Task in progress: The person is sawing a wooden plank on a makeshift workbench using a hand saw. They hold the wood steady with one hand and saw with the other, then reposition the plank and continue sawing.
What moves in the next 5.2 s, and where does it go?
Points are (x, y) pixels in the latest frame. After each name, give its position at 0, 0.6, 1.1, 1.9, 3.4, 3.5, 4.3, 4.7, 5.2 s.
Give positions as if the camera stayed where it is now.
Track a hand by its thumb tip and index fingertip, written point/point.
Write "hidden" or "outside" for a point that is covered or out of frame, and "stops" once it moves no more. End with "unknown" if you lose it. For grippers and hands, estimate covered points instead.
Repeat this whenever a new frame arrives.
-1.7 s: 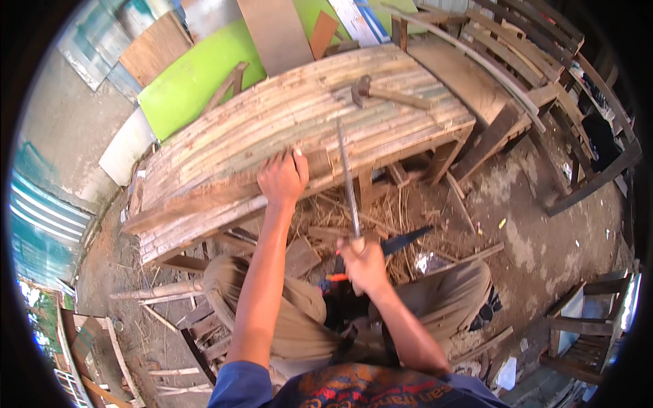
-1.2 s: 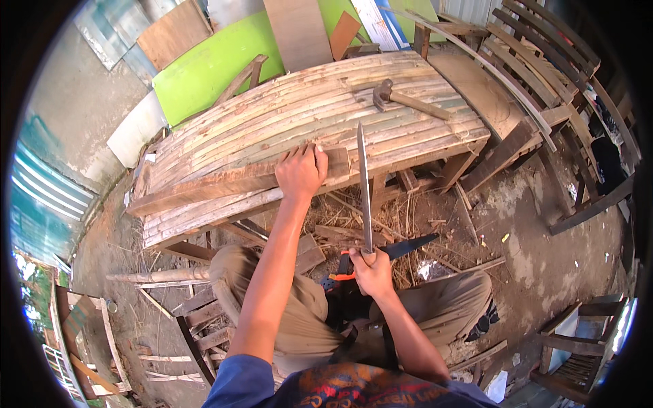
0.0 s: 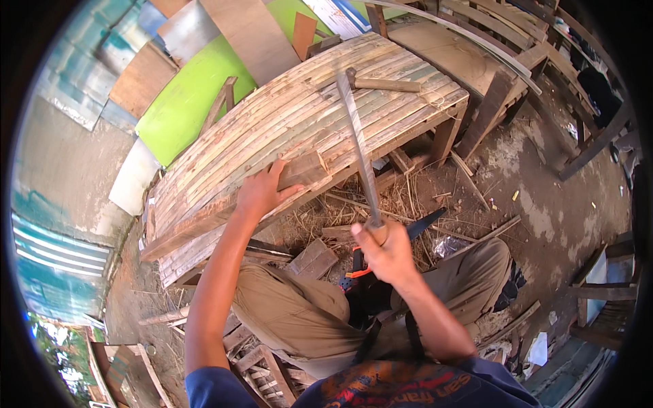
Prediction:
long machete with wooden handle: (362, 158) (367, 136) (349, 152) (399, 187) (383, 199) (355, 207) (406, 123) (357, 186) (348, 182)
right hand: (353, 229)/(363, 236) (344, 218)/(353, 228) (342, 229)/(352, 237) (358, 228)/(362, 233) (350, 244)/(358, 251) (348, 249)/(355, 255) (359, 228)/(367, 237) (353, 258)/(361, 260) (351, 243)/(356, 251)

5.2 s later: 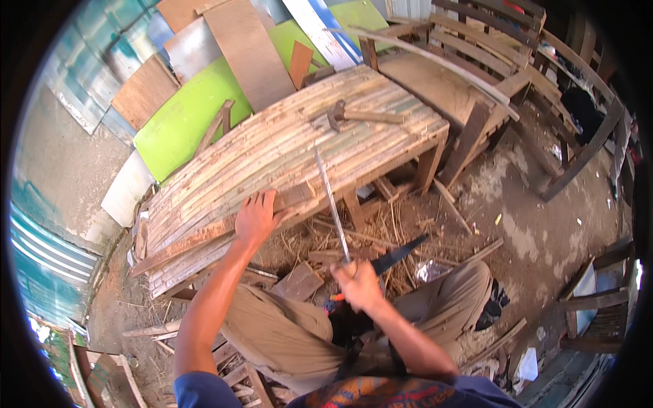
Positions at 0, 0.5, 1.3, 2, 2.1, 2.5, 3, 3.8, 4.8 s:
long machete with wooden handle: (333, 207) (326, 212) (394, 139) (325, 219) (334, 204) (326, 217) (324, 215) (344, 165) (325, 203)
right hand: (334, 264)/(339, 271) (330, 258)/(339, 269) (333, 227)/(339, 234) (329, 265)/(337, 274) (329, 258)/(338, 266) (329, 260)/(335, 268) (329, 259)/(336, 268) (334, 240)/(339, 248) (329, 260)/(333, 260)

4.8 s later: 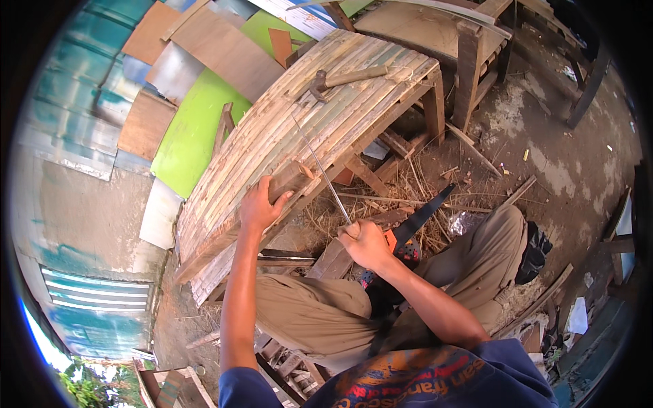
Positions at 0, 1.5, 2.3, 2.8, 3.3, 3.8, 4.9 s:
long machete with wooden handle: (326, 178) (313, 129) (301, 135) (356, 185) (379, 225) (369, 233) hidden
reddish-brown wooden plank: (236, 222) (239, 220) (237, 223) (236, 220) (237, 222) (224, 232) (224, 232)
left hand: (291, 192)/(270, 179) (297, 193)/(276, 180) (293, 194)/(273, 180) (293, 191)/(274, 172) (235, 234)/(233, 234) (251, 324)/(251, 325) (283, 370)/(274, 382)
right hand: (344, 234)/(350, 233) (324, 215)/(332, 217) (321, 222)/(329, 222) (354, 223)/(362, 217) (412, 237)/(418, 226) (364, 267)/(368, 262) (343, 288)/(325, 276)

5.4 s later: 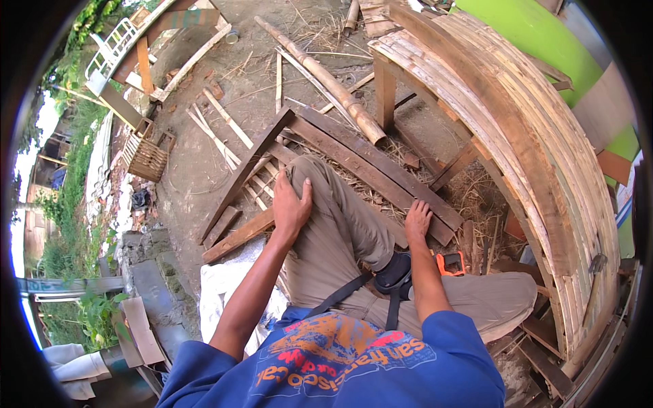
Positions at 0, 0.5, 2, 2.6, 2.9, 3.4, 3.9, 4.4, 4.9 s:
grey-brown wooden plank: hidden hidden (406, 181) (373, 161) (368, 166) (399, 189) (352, 177) stops
left hand: (307, 181)/(280, 168) (312, 179)/(285, 167) (340, 167)/(368, 164) (322, 149)/(358, 142) (296, 157)/(318, 149) (180, 173)/(200, 158) (204, 174)/(211, 170) (242, 185)/(226, 178) (237, 195)/(224, 184)
right hand: (414, 210)/(419, 201) (390, 230)/(395, 213) (462, 242)/(471, 225) (467, 247)/(469, 206) (441, 203)/(436, 184) (422, 196)/(427, 189) (255, 104)/(269, 103) (298, 180)/(305, 175) (329, 198)/(338, 190)

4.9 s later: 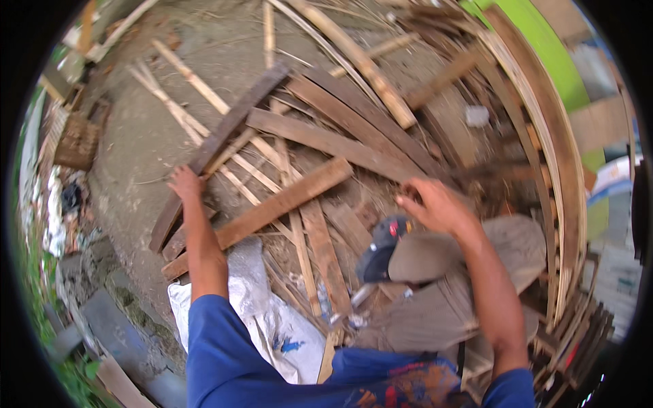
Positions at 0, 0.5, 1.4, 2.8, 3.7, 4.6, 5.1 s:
reddish-brown wooden plank: (559, 138) (559, 138) (559, 138) (559, 138) (559, 138) (559, 138) (556, 171)
dark brown wooden plank: (214, 145) (223, 158) hidden hidden (588, 166) (551, 141) (586, 181)
left hand: (203, 179)/(183, 164) (205, 191)/(185, 182) unknown
right hand: (402, 202)/(407, 191) (512, 250)/(505, 240) (490, 212)/(539, 171) (594, 318)/(602, 323) (581, 246)/(586, 252) (575, 269)/(573, 266) (577, 275)/(570, 258)

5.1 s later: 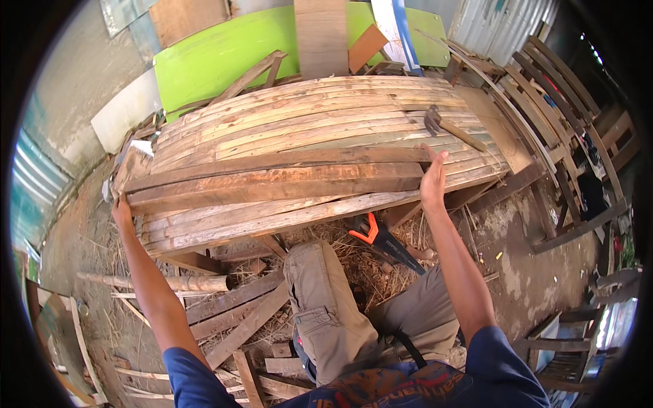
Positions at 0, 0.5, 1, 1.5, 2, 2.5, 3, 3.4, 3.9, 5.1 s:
reddish-brown wooden plank: (276, 185) (285, 174) (273, 176) (275, 175) (277, 173) (275, 175) (273, 174) (280, 175) (280, 179) (334, 170)
dark brown wooden plank: (273, 161) (282, 150) (273, 153) (275, 152) (277, 150) (275, 152) (273, 151) (281, 153) (272, 153) (323, 144)
left hand: (120, 190)/(119, 195) (142, 193)/(145, 196) (130, 205)/(143, 195) (132, 204)/(141, 194) (128, 197)/(143, 183) (125, 200)/(139, 188) (126, 198)/(136, 198) (124, 201)/(136, 194) (114, 207)/(116, 206) (415, 169)/(396, 123)
right hand: (443, 151)/(421, 144) (469, 134)/(453, 132) (465, 127)/(446, 121) (462, 126)/(442, 122) (461, 126)/(447, 122) (460, 127)/(448, 124) (459, 126)/(445, 122) (456, 126)/(450, 125) (434, 126)/(421, 125) (432, 219)/(426, 225)

